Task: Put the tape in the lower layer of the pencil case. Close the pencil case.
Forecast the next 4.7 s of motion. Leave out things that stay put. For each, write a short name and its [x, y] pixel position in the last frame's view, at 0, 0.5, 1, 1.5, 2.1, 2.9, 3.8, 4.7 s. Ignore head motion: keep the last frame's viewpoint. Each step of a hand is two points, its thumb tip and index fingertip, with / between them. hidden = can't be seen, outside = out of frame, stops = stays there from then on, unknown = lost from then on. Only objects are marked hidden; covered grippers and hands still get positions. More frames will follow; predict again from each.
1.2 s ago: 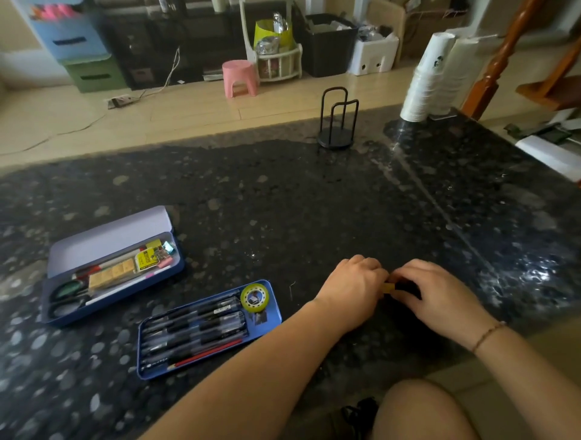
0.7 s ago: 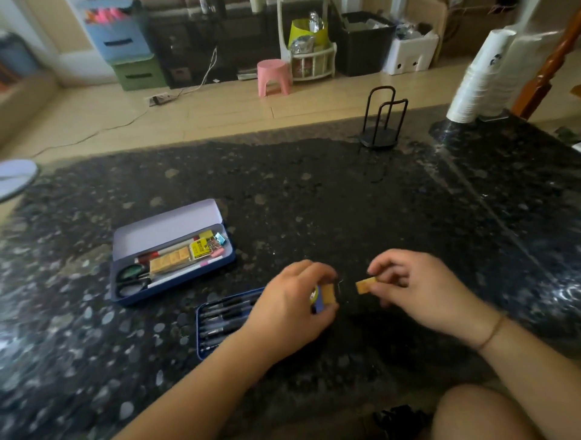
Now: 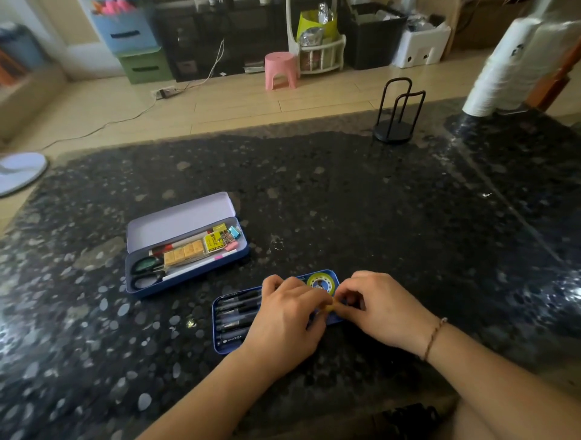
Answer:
small tan eraser: [330, 308] [333, 306] [337, 307] [336, 305] [336, 305] [236, 240] [239, 244] hidden
small tan eraser: [335, 304] [328, 315] [324, 315] [323, 310] [323, 310] [227, 245] [231, 249] hidden
blue inner tray with pens: [268, 311] [268, 311] [268, 311] [268, 311] [278, 309] [188, 251] [193, 253] hidden
yellow tape roll: [320, 284] [320, 284] [320, 284] [320, 285] [313, 284] [217, 226] [226, 230] hidden
left hand: [324, 312]/[332, 306] [328, 312]/[322, 309] [312, 322]/[315, 307] [317, 325]/[316, 297] [250, 346]/[242, 268] [154, 282]/[142, 229] [87, 217]/[112, 222] [169, 270]/[165, 236]
right hand: [333, 307]/[329, 299] [328, 305]/[333, 301] [311, 322]/[314, 302] [319, 311]/[315, 284] [311, 334]/[285, 259] [214, 260]/[195, 207] [218, 180]/[227, 185] [226, 240]/[228, 223]

